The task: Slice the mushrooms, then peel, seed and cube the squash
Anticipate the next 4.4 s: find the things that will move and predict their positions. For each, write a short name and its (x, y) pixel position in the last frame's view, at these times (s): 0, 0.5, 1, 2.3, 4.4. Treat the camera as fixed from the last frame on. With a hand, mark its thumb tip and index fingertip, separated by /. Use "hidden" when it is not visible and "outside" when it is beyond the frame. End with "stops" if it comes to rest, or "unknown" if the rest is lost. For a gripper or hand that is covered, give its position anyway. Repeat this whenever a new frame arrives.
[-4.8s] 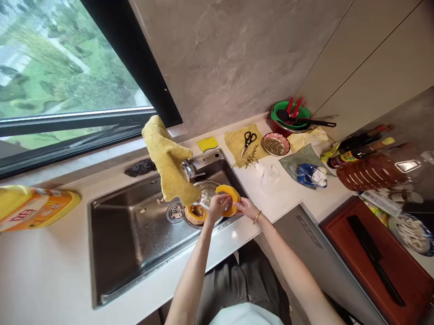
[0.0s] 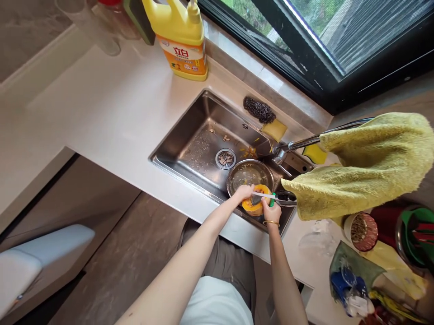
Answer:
left hand: (254, 192)/(252, 188) (251, 192)/(250, 192) (242, 173)/(240, 174) (251, 189)/(253, 183) (253, 189)/(248, 183)

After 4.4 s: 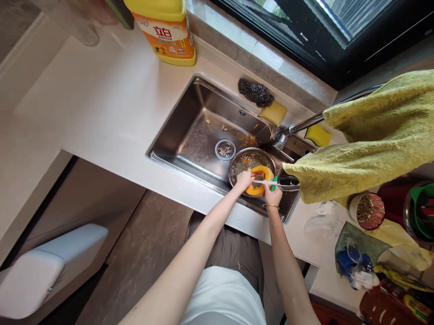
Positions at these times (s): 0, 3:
thick hollow squash section: (258, 181) (248, 171)
green-handled peeler: (274, 184) (261, 173)
right hand: (265, 181)/(268, 182) (255, 173)/(257, 180)

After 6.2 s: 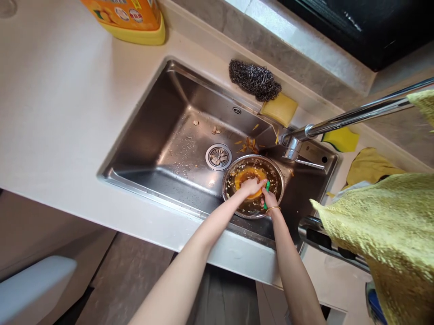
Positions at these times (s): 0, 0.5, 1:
left hand: (263, 182)/(259, 185) (255, 199)/(253, 200) (262, 200)/(259, 202)

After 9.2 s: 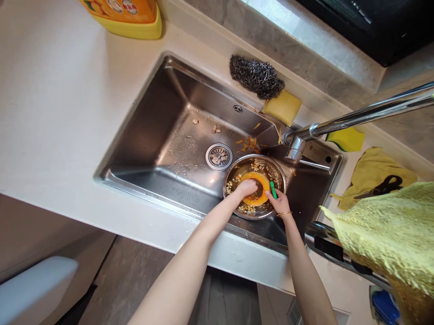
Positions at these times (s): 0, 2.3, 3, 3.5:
thick hollow squash section: (254, 189) (273, 188) (268, 189) (267, 188)
green-handled peeler: (273, 190) (298, 201) (289, 205) (287, 200)
left hand: (255, 190)/(258, 189) (264, 190)/(257, 187) (255, 184)/(252, 188) (257, 179)/(249, 177)
right hand: (267, 192)/(267, 192) (283, 199)/(288, 197) (281, 197)/(280, 206) (277, 195)/(277, 199)

